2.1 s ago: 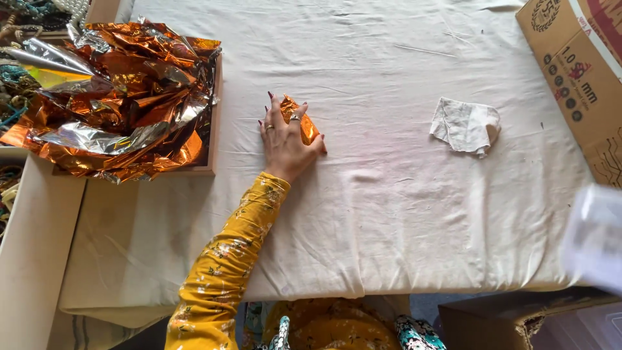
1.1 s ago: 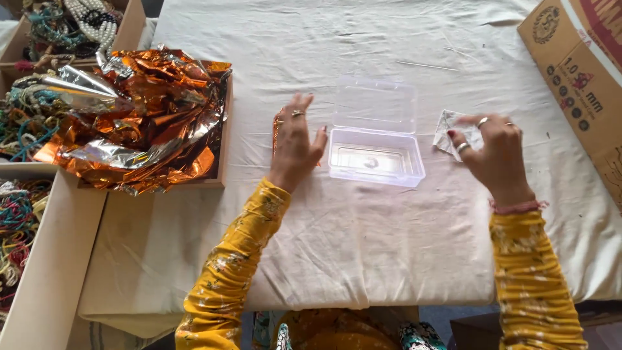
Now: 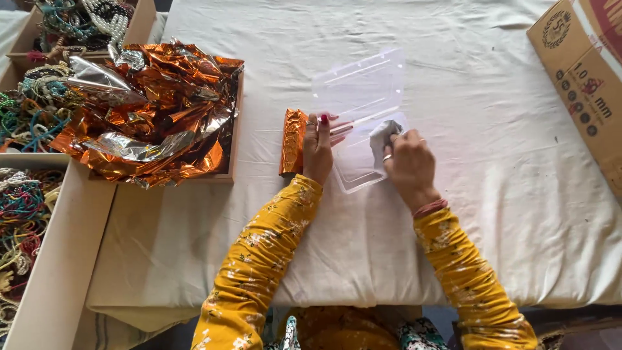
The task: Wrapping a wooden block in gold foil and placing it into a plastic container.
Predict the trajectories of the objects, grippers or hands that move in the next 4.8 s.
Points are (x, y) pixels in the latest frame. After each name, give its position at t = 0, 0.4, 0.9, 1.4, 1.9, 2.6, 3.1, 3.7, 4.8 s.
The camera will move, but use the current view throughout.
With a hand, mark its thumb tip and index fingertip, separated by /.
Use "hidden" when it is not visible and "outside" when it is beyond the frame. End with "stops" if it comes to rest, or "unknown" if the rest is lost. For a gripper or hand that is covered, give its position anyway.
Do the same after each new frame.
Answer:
clear plastic hinged container: (362, 122) (362, 128) (364, 131) (376, 132) (376, 125) (369, 126) (359, 116) (357, 114) (361, 126)
white wiping cloth: (385, 139) (386, 141) (373, 148) (373, 148) (355, 167) (382, 154) (361, 177) (337, 176) (365, 110)
left hand: (321, 117)/(332, 118) (322, 120)/(334, 121) (323, 121)/(334, 123) (332, 124)/(342, 122) (335, 122)/(344, 124) (327, 120)/(339, 123) (317, 114)/(329, 107) (313, 114)/(323, 110) (323, 117)/(334, 116)
right hand: (385, 152)/(385, 142) (382, 154)/(380, 147) (369, 160)/(372, 149) (377, 157)/(371, 147) (365, 170)/(357, 165) (397, 151)/(390, 136) (369, 179)/(357, 167) (345, 199)/(335, 180) (348, 143)/(358, 112)

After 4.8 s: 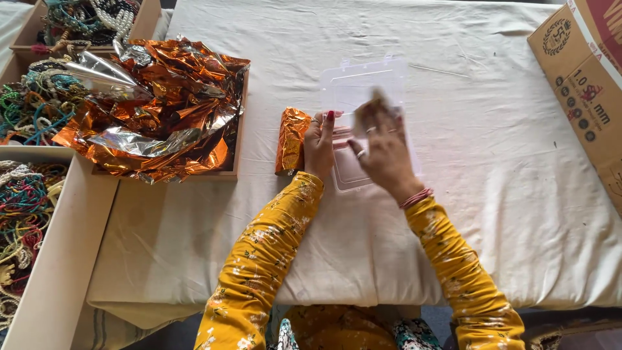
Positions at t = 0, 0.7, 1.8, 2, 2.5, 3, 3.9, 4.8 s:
clear plastic hinged container: (367, 124) (371, 130) (367, 134) (372, 128) (368, 131) (369, 126) (354, 95) (367, 99)
white wiping cloth: (372, 109) (375, 91) (358, 119) (340, 112) (388, 122) (365, 141) (343, 158) (417, 144)
left hand: (328, 115)/(339, 115) (323, 116)/(339, 106) (322, 116)/(340, 112) (320, 118)/(339, 119) (324, 115)/(345, 116) (322, 114)/(342, 115) (295, 97)/(321, 94) (324, 104)/(339, 105)
right hand: (352, 141)/(364, 111) (347, 121)/(365, 86) (368, 130)/(360, 123) (347, 133)/(339, 126) (390, 144)/(382, 129) (368, 152)/(361, 143) (331, 183)/(339, 165) (440, 139)/(434, 138)

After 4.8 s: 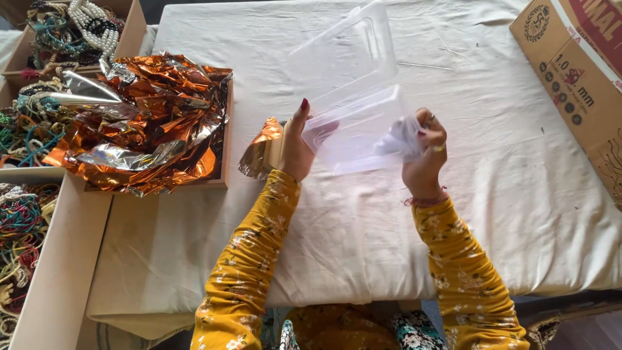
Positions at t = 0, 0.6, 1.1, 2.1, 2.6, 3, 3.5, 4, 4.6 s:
clear plastic hinged container: (350, 97) (347, 131) (340, 131) (382, 110) (368, 131) (337, 121) (382, 144) (365, 140) (392, 132)
white wiping cloth: (401, 139) (406, 111) (372, 113) (438, 109) (412, 112) (383, 149) (409, 133) (456, 120) (471, 123)
orange-gold foil wrapper: (262, 149) (262, 149) (262, 149) (262, 149) (262, 149) (262, 149) (262, 149) (262, 149) (241, 145)
bundle of wooden blocks: (278, 149) (278, 149) (278, 149) (278, 149) (278, 149) (278, 149) (278, 149) (283, 144) (288, 139)
left hand: (307, 106)/(324, 105) (303, 115)/(323, 133) (303, 117)/(326, 135) (376, 136)/(369, 126) (402, 166)/(380, 159) (382, 160)/(347, 113) (362, 151)/(361, 117) (318, 122)/(304, 106) (303, 139)/(282, 126)
right hand: (424, 132)/(418, 132) (398, 127)/(396, 122) (373, 136)/(377, 130) (456, 112)/(452, 101) (427, 120)/(412, 110) (368, 156)/(363, 141) (407, 125)/(406, 135) (442, 116)/(452, 115) (361, 179)/(362, 152)

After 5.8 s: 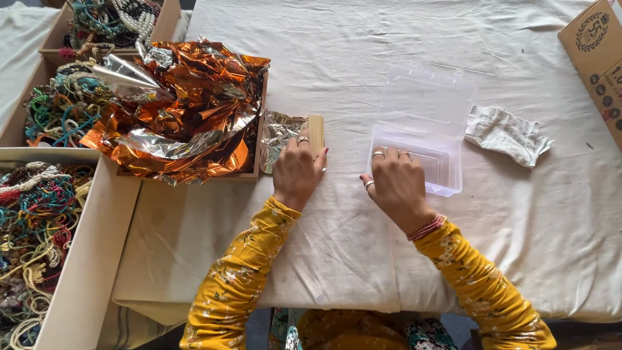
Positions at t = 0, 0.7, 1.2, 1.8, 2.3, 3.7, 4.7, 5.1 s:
clear plastic hinged container: (421, 134) (459, 138) stops
orange-gold foil wrapper: (280, 138) (296, 136) (298, 135) (319, 141) (318, 135) (348, 160) (372, 188) (371, 188)
bundle of wooden blocks: (313, 136) (315, 139) (316, 136) (317, 138) (318, 149) (350, 169) hidden hidden
left hand: (325, 151)/(303, 131) (287, 127)/(279, 119) (265, 115)/(258, 118) (314, 114)/(300, 122) (298, 120)/(293, 122) (337, 154)/(357, 141) (371, 164)/(382, 163) (376, 169)/(385, 168)
right hand: (359, 178)/(379, 159) (307, 170)/(311, 127) (304, 164)/(322, 122) (310, 163)/(323, 129) (313, 162)/(320, 132) (349, 196)/(357, 167) (368, 215)/(376, 155) (363, 218)/(378, 158)

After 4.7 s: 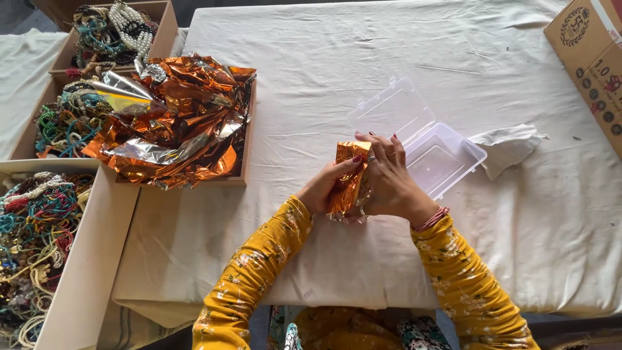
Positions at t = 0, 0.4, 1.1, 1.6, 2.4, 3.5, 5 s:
orange-gold foil wrapper: (350, 180) (350, 180) (335, 159) (345, 157) (350, 165) (351, 162) (349, 159)
left hand: (355, 159)/(368, 159) (360, 164)/(371, 163) (324, 144)/(330, 137) (333, 155)/(336, 137) (333, 168)/(340, 153) (325, 152)/(341, 147) (332, 156)/(335, 148)
right hand: (355, 208)/(359, 150) (350, 212)/(361, 153) (357, 167)/(360, 165) (368, 164)/(366, 150) (374, 169)/(367, 155) (377, 157)/(368, 150) (369, 167)/(363, 157)

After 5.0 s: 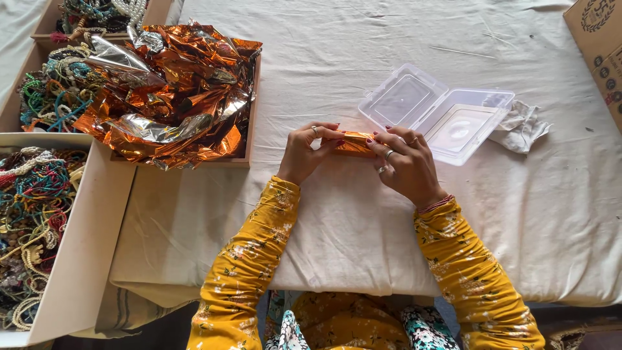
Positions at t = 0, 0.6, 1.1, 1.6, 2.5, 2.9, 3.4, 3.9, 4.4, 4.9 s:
clear plastic hinged container: (439, 114) (439, 114) (439, 114) (439, 114) (398, 120) (384, 126) (384, 126) (384, 126) (381, 127) (401, 138)
orange-gold foil wrapper: (356, 145) (350, 142) (353, 158) (381, 147) (421, 154) (392, 157) (398, 150) (397, 152) (389, 156) (397, 154)
left hand: (338, 142)/(341, 133) (342, 155)/(344, 129) (344, 151)/(338, 152) (350, 133)/(351, 139) (368, 110)/(366, 120) (357, 113)/(319, 80) (394, 171)/(387, 151) (393, 169)/(384, 132) (359, 136)/(322, 108) (369, 130)/(359, 108)
right hand: (377, 154)/(371, 143) (372, 159)/(370, 134) (375, 159)/(371, 145) (394, 154)/(394, 137) (441, 150)/(434, 138) (404, 148)/(398, 145) (395, 143)/(404, 132) (407, 165)/(392, 136) (409, 166)/(391, 138) (458, 123)/(466, 100)

